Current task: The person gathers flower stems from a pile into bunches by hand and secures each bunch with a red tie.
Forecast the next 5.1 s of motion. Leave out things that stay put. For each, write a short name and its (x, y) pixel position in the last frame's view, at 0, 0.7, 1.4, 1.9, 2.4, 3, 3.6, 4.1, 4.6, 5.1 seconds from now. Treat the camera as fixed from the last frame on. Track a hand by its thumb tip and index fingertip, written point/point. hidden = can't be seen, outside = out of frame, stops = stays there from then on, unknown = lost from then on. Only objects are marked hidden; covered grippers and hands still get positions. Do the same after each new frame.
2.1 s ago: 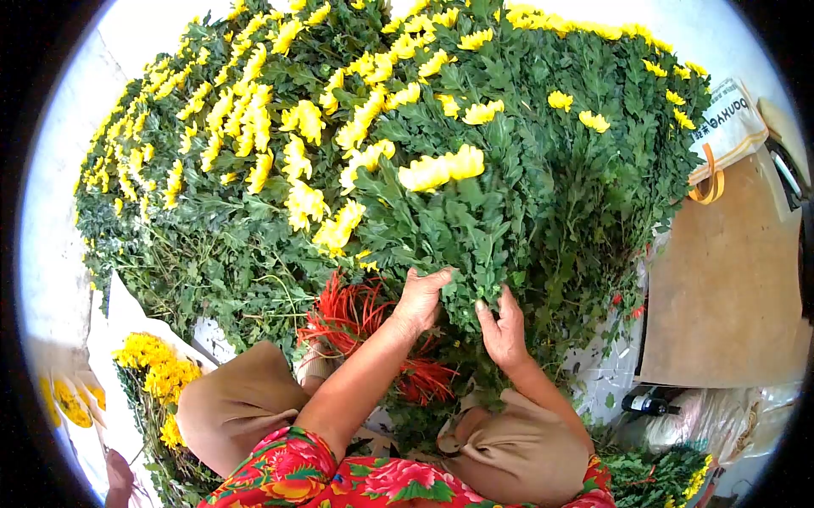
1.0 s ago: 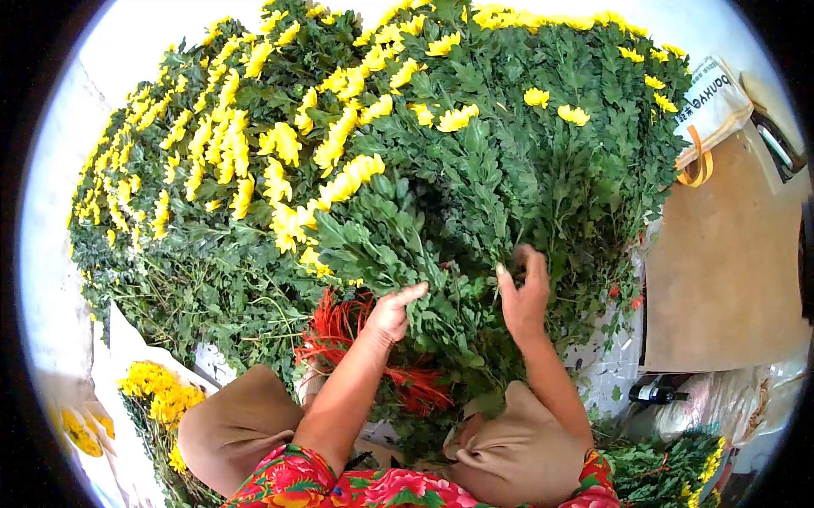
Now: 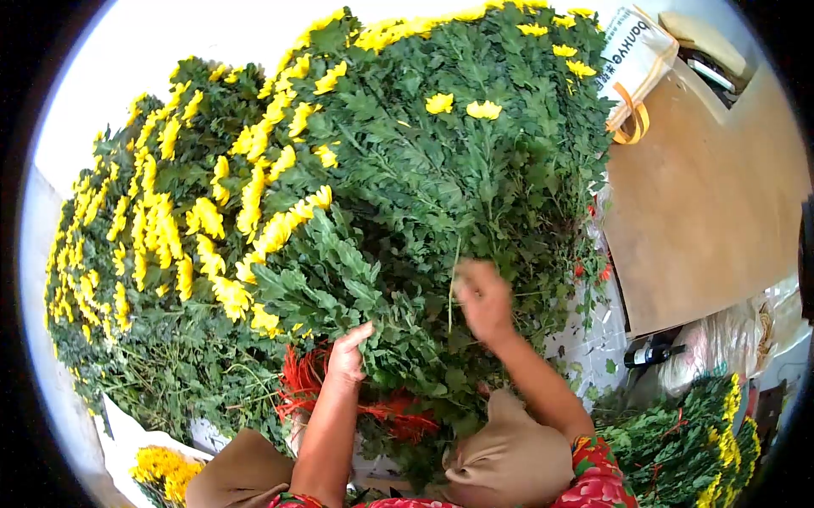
bunch of yellow chrysanthemums: (337, 286) (348, 270) (327, 271) (322, 281) (311, 283) (321, 281) (320, 283) (342, 298) (344, 288) (335, 279)
left hand: (367, 327)/(377, 319) (377, 321)/(384, 313) (365, 317)/(377, 310) (363, 311)/(376, 302) (339, 313)/(351, 302) (359, 312)/(369, 302) (357, 311)/(369, 303) (383, 334)/(387, 304) (380, 333)/(393, 322) (365, 309)/(375, 307)
right hand: (460, 285)/(461, 270) (499, 217)/(508, 184) (502, 243)/(507, 207) (511, 224)/(513, 179) (436, 252)/(436, 191) (456, 260)/(454, 233) (437, 282)/(431, 242) (422, 346)/(395, 298) (410, 361)/(405, 342) (452, 206)/(461, 183)

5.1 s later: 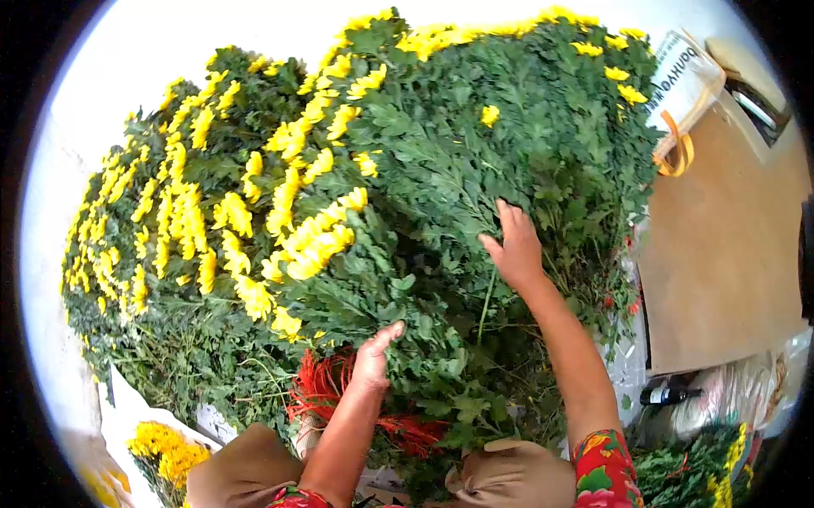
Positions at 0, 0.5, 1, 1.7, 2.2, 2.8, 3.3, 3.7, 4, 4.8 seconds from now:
bunch of yellow chrysanthemums: (362, 292) (345, 293) (380, 293) (369, 301) (339, 296) (334, 291) (337, 297) stops
left hand: (390, 326)/(400, 324) (368, 329)/(382, 321) (391, 330)/(409, 326) (399, 353)/(413, 345) (370, 334)/(382, 335) (366, 335)/(379, 330) (364, 338)/(366, 337) (362, 336)/(364, 336) (358, 332)/(363, 334) (367, 331)/(373, 330)
right hand: (492, 229)/(503, 206) (515, 257)/(508, 226) (451, 350)/(457, 301) (440, 363)/(427, 325) (429, 291)/(424, 253) (490, 227)/(493, 203) (453, 184)/(470, 145) (629, 107)/(650, 86) (626, 202)/(625, 145) (434, 281)/(456, 230)

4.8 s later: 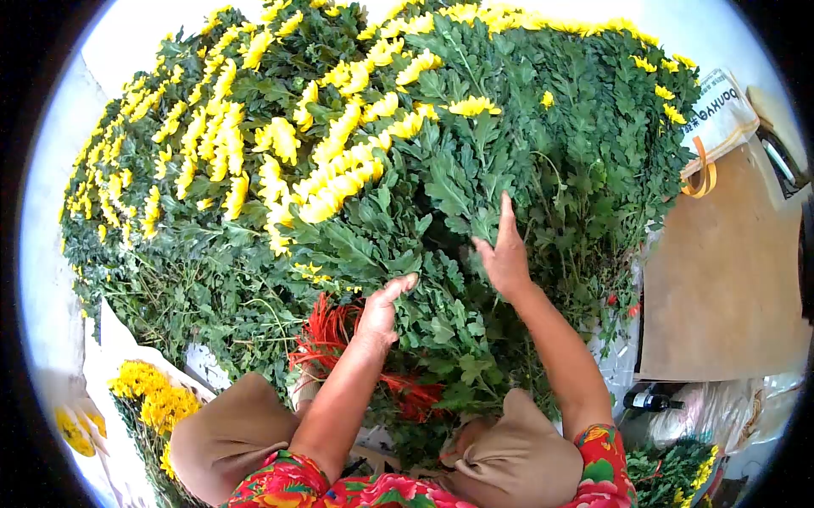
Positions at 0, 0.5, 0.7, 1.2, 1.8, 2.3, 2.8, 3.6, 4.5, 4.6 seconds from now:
bunch of yellow chrysanthemums: (382, 241) (409, 244) (405, 245) (378, 240) (370, 241) (372, 235) (371, 238) (474, 286) hidden hidden
left hand: (405, 279)/(409, 279) (426, 281)/(428, 267) (427, 290)/(426, 275) (407, 281)/(416, 275) (405, 279)/(411, 273) (401, 272)/(410, 267) (403, 275)/(410, 269) (503, 355)/(509, 323) unknown
right hand: (476, 240)/(508, 194) (461, 322)/(468, 272) (463, 316)/(463, 272) (423, 329)/(424, 285) (530, 153)/(539, 144) (541, 140)/(541, 140) (542, 265)/(547, 241) (553, 396)/(567, 355) unknown

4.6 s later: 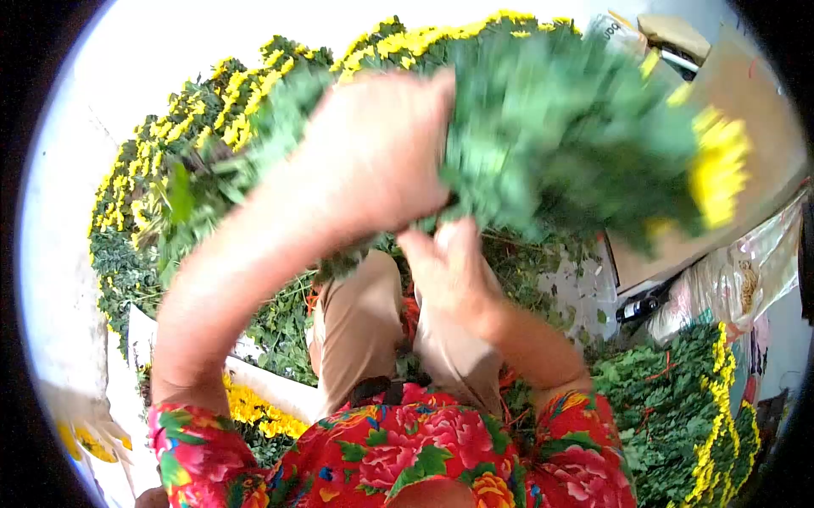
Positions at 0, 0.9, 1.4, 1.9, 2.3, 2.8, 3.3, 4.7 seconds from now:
bunch of yellow chrysanthemums: (490, 146) (409, 293) (464, 295) (468, 288) (476, 228) (441, 269) (425, 295) (397, 298)
red tie: hidden hidden hidden hidden hidden (467, 333) (409, 286) (398, 276)
left hand: (428, 164)/(424, 106) (385, 324)/(390, 229) (379, 313)/(397, 263) (390, 316)/(401, 252) (398, 301)/(392, 252) (388, 331)/(407, 284) (406, 336)/(395, 290) (403, 291)/(397, 293)
right hand: (398, 226)/(402, 219) (460, 318)/(445, 247) (597, 270)/(612, 244) (536, 350)/(543, 351) (576, 288)/(578, 282) (487, 351)/(484, 349) (398, 252)/(393, 266) (390, 244)/(384, 254)

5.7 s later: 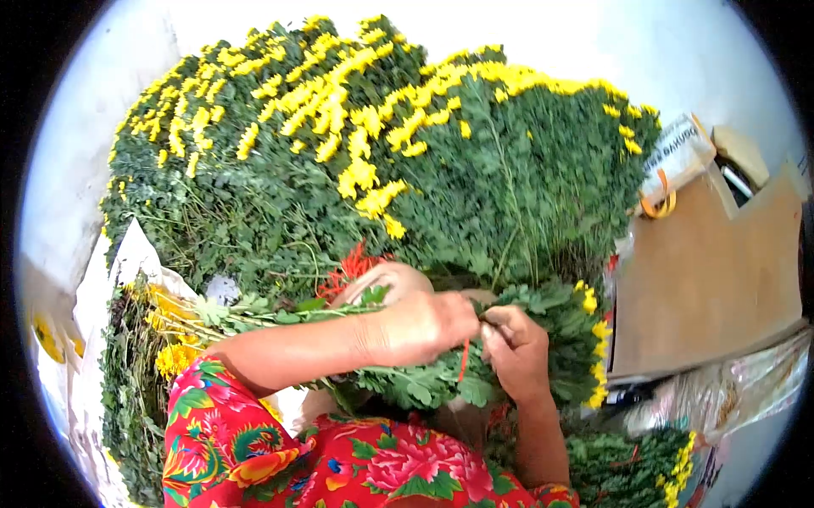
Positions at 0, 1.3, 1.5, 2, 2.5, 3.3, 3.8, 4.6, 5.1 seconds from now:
bunch of yellow chrysanthemums: (464, 349) (434, 354) (448, 346) (493, 320) (517, 328) (506, 335) (513, 328) (525, 328) (562, 349)
red tie: (466, 349) (455, 336) (453, 339) (483, 317) (489, 333) (498, 328) (490, 353) (488, 318) (485, 322)
left hand: (449, 343)/(455, 335) (423, 329)/(431, 315) (430, 323)/(425, 316) (491, 294)/(487, 308) (489, 291)/(472, 302) (500, 337)/(492, 338) (482, 342)/(488, 338) (461, 360)/(474, 351) (455, 345)/(498, 301)
right hand: (480, 335)/(485, 322) (477, 356)/(481, 358) (466, 371)/(467, 365) (496, 350)/(492, 354) (503, 367)/(501, 372) (517, 339)/(520, 328) (511, 329)/(511, 313) (502, 313)/(506, 313) (452, 394)/(457, 381)

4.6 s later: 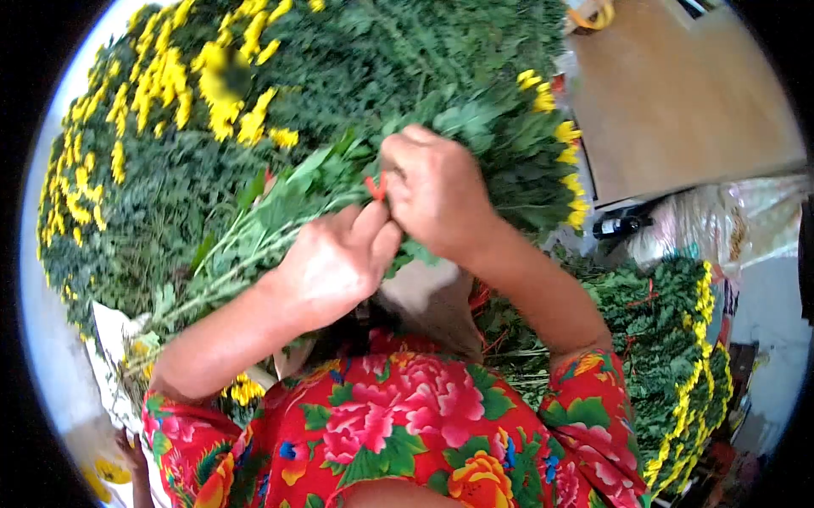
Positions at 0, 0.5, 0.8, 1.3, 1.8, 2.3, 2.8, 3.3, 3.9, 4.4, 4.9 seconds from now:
bunch of yellow chrysanthemums: (407, 184) (503, 193) (730, 293) (696, 486) (609, 426) (634, 320) (655, 269) stops
red tie: (376, 188) (381, 195) (626, 190) (686, 483) (683, 391) (655, 291) hidden hidden hidden hidden hidden
small bunch of yellow chrysanthemums: hidden hidden hidden hidden hidden (398, 18) outside outside (386, 29) (377, 18) outside
left hand: (368, 258)/(375, 241) (358, 240)/(377, 160) (529, 238)/(696, 182) (253, 46)/(249, 25) (287, 78)/(285, 64) (322, 231)/(330, 197) (330, 195)/(341, 168) (353, 139)/(363, 117) (365, 86)/(370, 91) (355, 85)/(365, 82) (377, 46)/(387, 51)
right hand: (395, 174)/(400, 171) (384, 302)/(388, 281) (596, 240)/(594, 198) (687, 481)/(687, 485) (596, 429)/(617, 433) (627, 305)/(638, 295) (418, 75)/(440, 39) (438, 73)/(449, 57) (439, 85)/(454, 88) (432, 114)/(427, 91) (458, 48)/(472, 36)

